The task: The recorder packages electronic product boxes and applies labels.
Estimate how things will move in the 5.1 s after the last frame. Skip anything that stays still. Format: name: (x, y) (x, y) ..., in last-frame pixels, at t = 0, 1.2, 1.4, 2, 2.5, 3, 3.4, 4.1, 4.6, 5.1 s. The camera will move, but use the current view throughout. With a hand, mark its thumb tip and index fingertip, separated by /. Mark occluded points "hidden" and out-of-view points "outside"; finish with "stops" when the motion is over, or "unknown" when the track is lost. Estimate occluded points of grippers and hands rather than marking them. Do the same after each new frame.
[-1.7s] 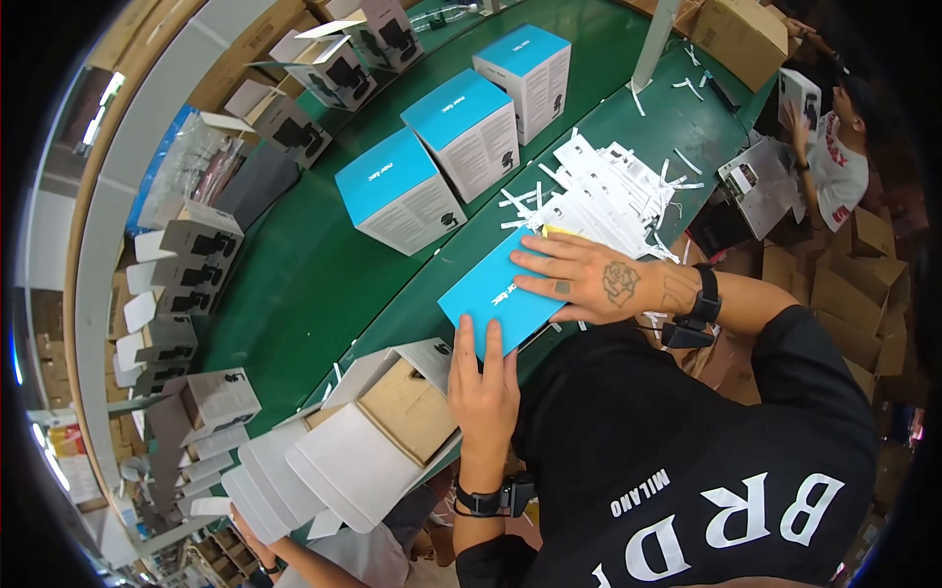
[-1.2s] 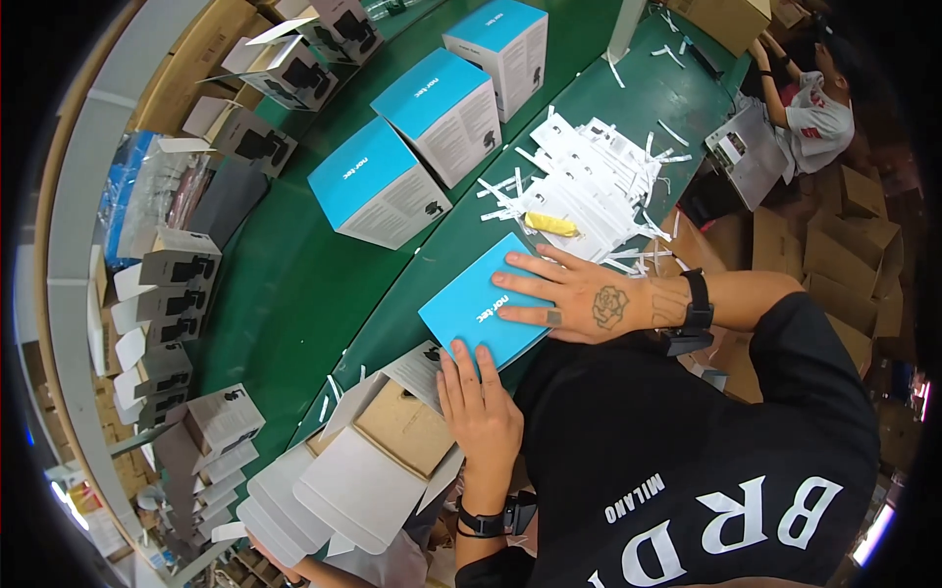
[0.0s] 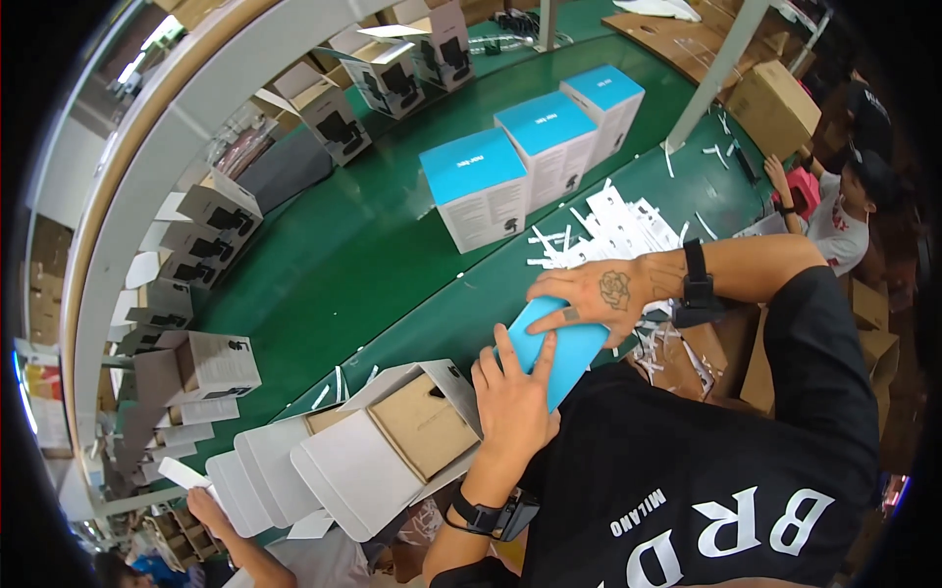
white product box with blue lid: (556, 345) (623, 84) stops
white product box with blue lid: (415, 426) (415, 426) (415, 426) (417, 430) (502, 358) (519, 321) (524, 316) (508, 330) (528, 327) (524, 345)
white paper leaflet: hidden hidden hidden (635, 253) (682, 189) (568, 362) (598, 303) (488, 354) hidden hidden
left hand: (544, 407)/(552, 336) (483, 505)/(461, 477) (432, 517)/(406, 491) (376, 492)/(370, 471) (413, 386)/(420, 371) (429, 355)/(445, 339) (462, 377)/(450, 344) (467, 381)/(427, 354) (525, 360)/(481, 324) (575, 368)/(537, 307)
right hand: (608, 345)/(535, 332) (631, 152)/(637, 148) (610, 257)/(626, 239) (636, 239)/(648, 249) (732, 177)/(729, 192) (615, 360)/(618, 348) (582, 302)/(576, 283) (531, 389)/(515, 378) (609, 292)/(595, 264) (576, 278)/(582, 264)

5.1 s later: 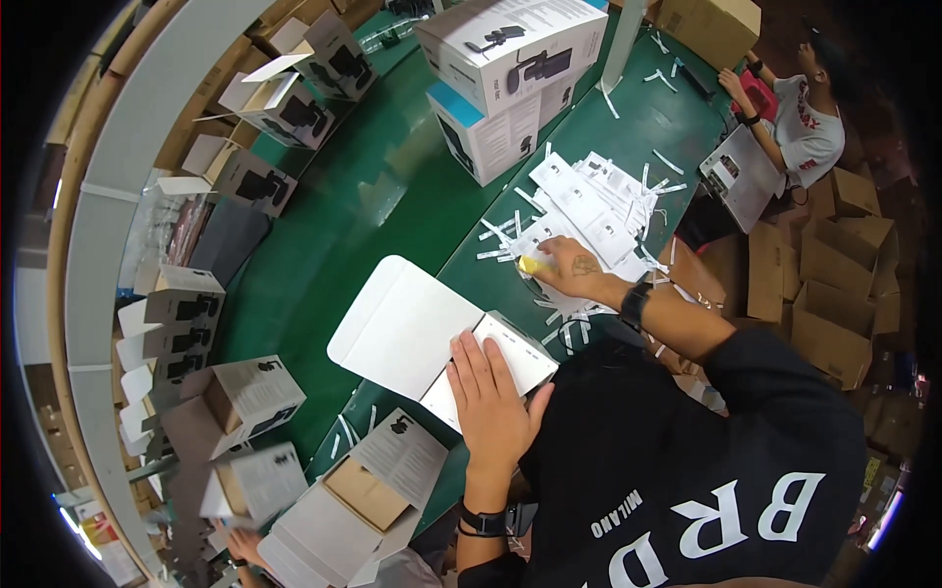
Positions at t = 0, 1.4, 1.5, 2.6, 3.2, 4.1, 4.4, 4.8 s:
white product box with blue lid: (493, 367) (486, 375) (489, 376) (488, 377) (483, 387) stops
yellow utility knife: (533, 265) (537, 306) (542, 306) (519, 326) (514, 338) (541, 351) (520, 347) (574, 280)
left hand: (548, 385)/(489, 339) (538, 395)/(498, 360) (539, 395)/(502, 364) (538, 398)/(498, 365) (532, 406)/(492, 369) (530, 411)/(491, 374) (531, 413)/(492, 376) (527, 418)/(487, 379)
right hand: (535, 270)/(539, 250) (537, 321)/(527, 312) (537, 318)/(528, 311) (514, 334)/(500, 320) (511, 347)/(491, 339) (535, 349)/(500, 353) (519, 348)/(494, 347) (564, 296)/(553, 289)

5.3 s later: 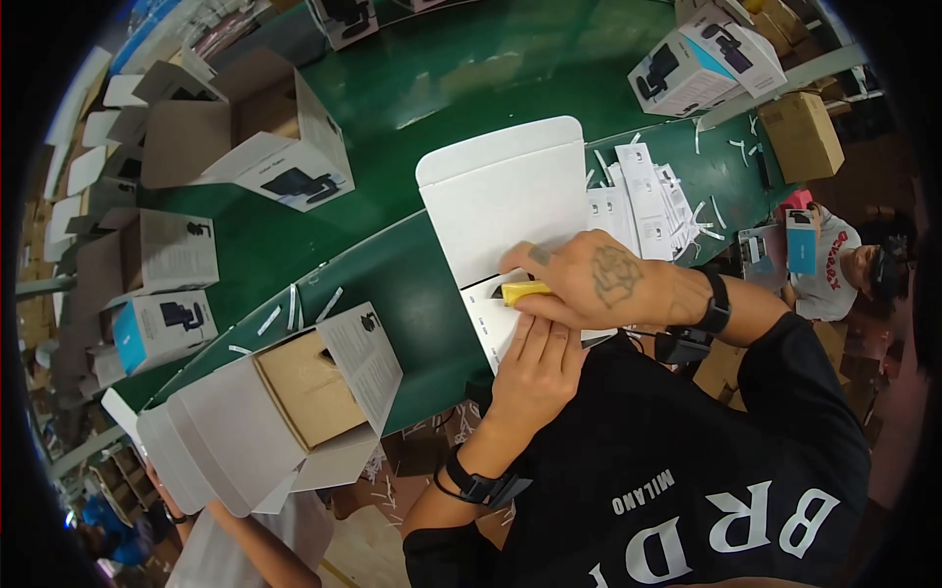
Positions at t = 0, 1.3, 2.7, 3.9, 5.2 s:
white product box with blue lid: (523, 309) (493, 320) (482, 343) (472, 366) hidden
yellow utility knife: (523, 293) (466, 326) (504, 310) (604, 250) (546, 462)
left hand: (578, 354)/(569, 319) (552, 362)/(540, 348) (544, 381)/(535, 359) (532, 409)/(509, 375) unknown
right hand: (527, 304)/(530, 278) (470, 341)/(473, 324) (483, 330)/(480, 304) (547, 302)/(518, 204) (536, 481)/(542, 481)

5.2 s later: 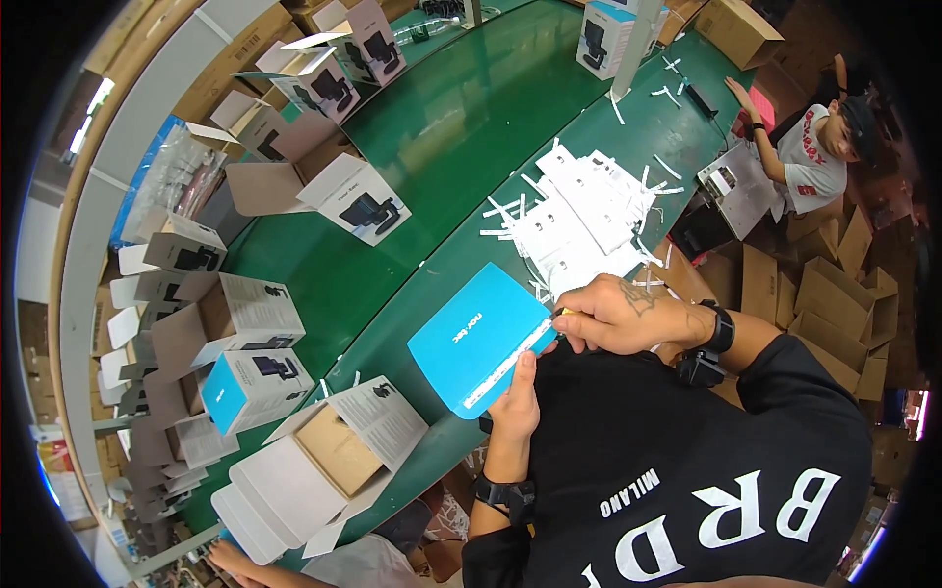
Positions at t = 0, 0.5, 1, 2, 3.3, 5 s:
white product box with blue lid: hidden (475, 354) (465, 365) (445, 382) (481, 292) (551, 220)
yellow utility knife: (564, 315) (553, 328) (555, 369) (536, 353) (563, 257) (587, 185)
right hand: (562, 327)/(573, 338) (549, 343)/(563, 347) (553, 369)/(552, 359) (517, 371)/(524, 362) (572, 275)/(574, 266) (596, 221)/(577, 199)

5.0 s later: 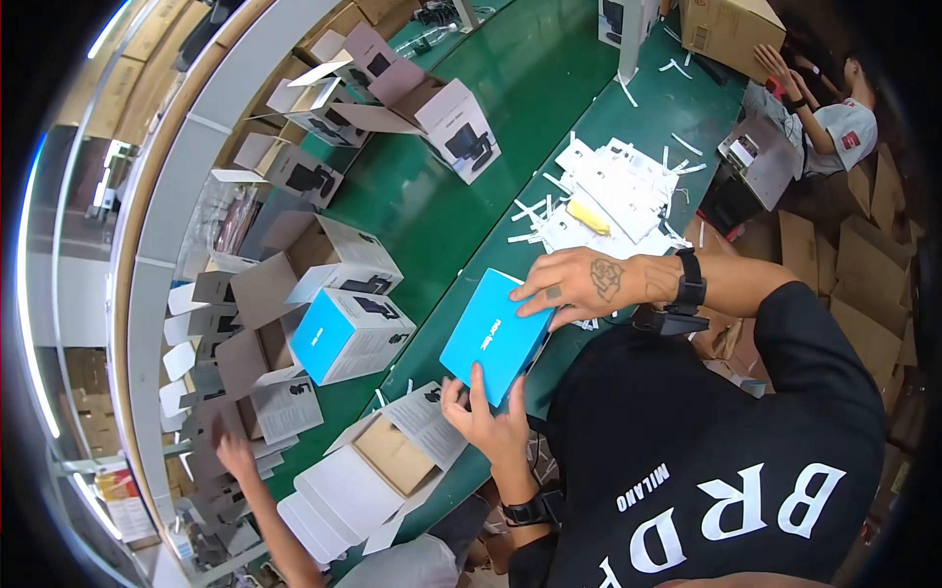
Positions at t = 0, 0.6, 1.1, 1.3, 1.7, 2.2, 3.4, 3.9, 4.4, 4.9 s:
white product box with blue lid: (497, 338) (503, 339) (501, 351) (498, 353) (492, 361) (484, 362) (498, 356) (456, 118) (445, 98) (471, 84)
open white product box: (339, 262) (339, 262) (339, 262) (339, 262) (339, 262) (339, 262) (339, 262) (339, 262) (382, 193) (380, 176)
open white product box: (453, 129) (453, 129) (453, 129) (453, 129) (453, 129) (453, 129) (453, 129) (453, 129) (453, 129) (491, 59)
left hand: (514, 384)/(470, 370) (533, 381)/(494, 350) (552, 388)/(511, 353) (550, 379)/(525, 345) (535, 390)/(526, 357) (520, 383)/(471, 340) (523, 375)/(455, 322) (351, 254)/(304, 267) (302, 216)/(309, 224) (306, 266)/(321, 252)
right hand: (558, 330)/(524, 315) (564, 331)/(528, 325) (559, 345)/(517, 326) (556, 353)/(516, 328) (552, 363)/(529, 347) (537, 375)/(527, 370) (548, 356)/(475, 335) (470, 146)/(466, 99) (454, 121)/(462, 85) (495, 35)/(499, 19)

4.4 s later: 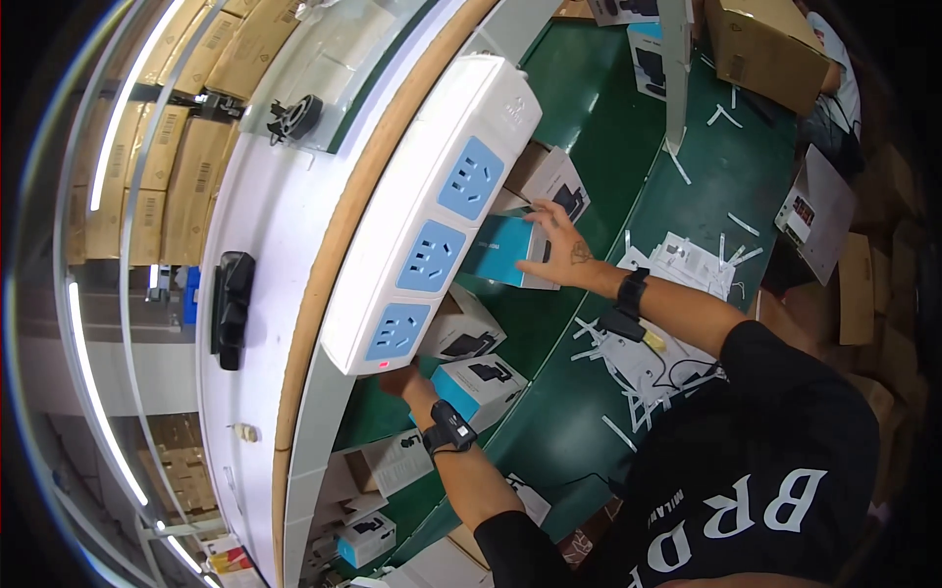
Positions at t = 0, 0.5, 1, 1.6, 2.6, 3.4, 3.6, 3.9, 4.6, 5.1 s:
white product box with blue lid: (512, 253) (541, 246) stops
yellow utility knife: (652, 340) (652, 340) (652, 340) (652, 340) (636, 311) (653, 370) (625, 359) (623, 413) (634, 389) (635, 396)
open white product box: (459, 323) (469, 344) (531, 471) hidden (530, 507) stops
open white product box: (551, 179) (548, 175) (623, 239) (558, 454) (555, 409) (587, 411) (597, 418) (597, 425) (603, 436) hidden
left hand: (387, 351)/(393, 352) (414, 434)/(423, 415) (492, 533)/(493, 513) (578, 537)/(579, 521) (584, 486)/(570, 464) (593, 490)/(573, 478) (593, 484)/(564, 472) (624, 444)/(572, 438) (652, 440)/(604, 418) unknown
right hand: (522, 263)/(523, 222) (546, 155)/(547, 136) (616, 256)/(633, 252) (579, 510)/(583, 497) (649, 329)/(650, 313) (662, 367)/(652, 361) (635, 381)/(627, 370) (632, 423)/(626, 413) (634, 399)/(642, 385) (638, 404)/(638, 389)

